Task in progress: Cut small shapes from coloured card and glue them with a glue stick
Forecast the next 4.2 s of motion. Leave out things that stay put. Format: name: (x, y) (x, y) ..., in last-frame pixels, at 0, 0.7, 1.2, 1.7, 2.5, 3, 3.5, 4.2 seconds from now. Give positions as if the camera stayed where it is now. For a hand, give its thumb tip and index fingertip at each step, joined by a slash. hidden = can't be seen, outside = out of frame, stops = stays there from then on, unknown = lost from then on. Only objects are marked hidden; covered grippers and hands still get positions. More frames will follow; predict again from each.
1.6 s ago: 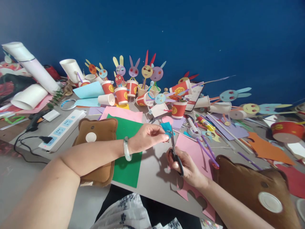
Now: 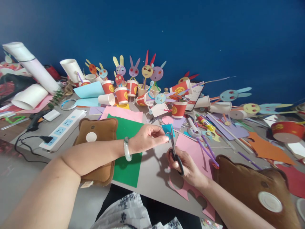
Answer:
black-handled scissors: (174, 151) (174, 151) (174, 151) (174, 150) (174, 150) (174, 150) (174, 150) (170, 146)
small blue card piece: (168, 130) (168, 129) (168, 129) (168, 128) (168, 128) (168, 127) (168, 125) (162, 125)
left hand: (170, 139)/(164, 142) (169, 136)/(164, 140) (168, 135)/(163, 139) (167, 134)/(163, 136) (167, 131)/(164, 133) (167, 130)/(164, 132) (165, 129)/(163, 131) (162, 123)/(161, 125)
right hand: (173, 160)/(175, 165) (172, 160)/(175, 165) (173, 160)/(175, 165) (173, 161)/(175, 165) (171, 159)/(175, 164) (171, 159)/(173, 165) (171, 158)/(173, 165) (172, 147)/(173, 162)

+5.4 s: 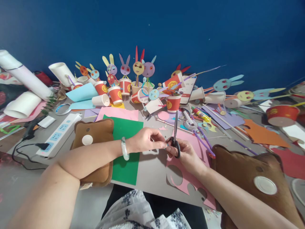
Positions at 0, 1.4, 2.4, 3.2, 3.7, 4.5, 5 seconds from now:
black-handled scissors: (175, 137) (172, 142) (172, 143) (172, 144) (168, 146) (159, 163) (152, 160)
small blue card piece: (166, 142) (156, 123) (162, 129) (161, 129) (162, 130) (146, 131) (146, 131)
left hand: (167, 144)/(164, 144) (160, 125)/(154, 126) (164, 127)/(162, 131) (164, 128)/(158, 128) (165, 130)/(158, 131) (146, 129)/(147, 131) (145, 129)/(145, 129)
right hand: (165, 146)/(167, 149) (165, 152)/(167, 149) (169, 152)/(166, 150) (165, 153)/(167, 150) (167, 160)/(165, 154) (159, 184)/(155, 158) (150, 181)/(149, 156)

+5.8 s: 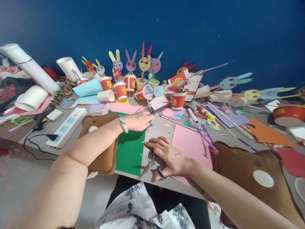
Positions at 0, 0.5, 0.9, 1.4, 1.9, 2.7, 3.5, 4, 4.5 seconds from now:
black-handled scissors: (154, 162) (150, 166) (147, 168) (149, 150) (143, 145) (149, 148) (173, 131) (180, 130) (170, 134)
small blue card piece: (151, 125) (151, 125) (151, 125) (151, 125) (151, 125) (151, 125) (157, 125) (162, 117) (161, 113)
left hand: (149, 123)/(149, 125) (151, 121)/(149, 123) (151, 116)/(149, 116) (146, 120)/(144, 120) (148, 120)/(147, 122) (152, 125)/(151, 125) (156, 126)/(153, 126) (161, 117)/(157, 117) (161, 114)/(157, 114)
right hand: (154, 176)/(150, 156) (153, 181)/(145, 157) (152, 181)/(147, 158) (149, 167)/(144, 141) (145, 161)/(140, 136) (151, 163)/(148, 143) (171, 138)/(163, 136) (175, 135)/(171, 136) (167, 139)/(164, 140)

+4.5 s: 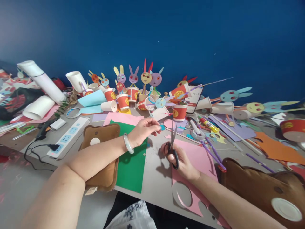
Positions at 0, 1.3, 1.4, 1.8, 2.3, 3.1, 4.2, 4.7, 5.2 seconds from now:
small blue card piece: (162, 127) (168, 132) (169, 132) (168, 132) (165, 132) stops
left hand: (163, 127)/(158, 127) (168, 130)/(161, 132) (168, 131)/(162, 133) (168, 131)/(163, 131) (168, 131)/(162, 132) (170, 133)/(163, 134) stops

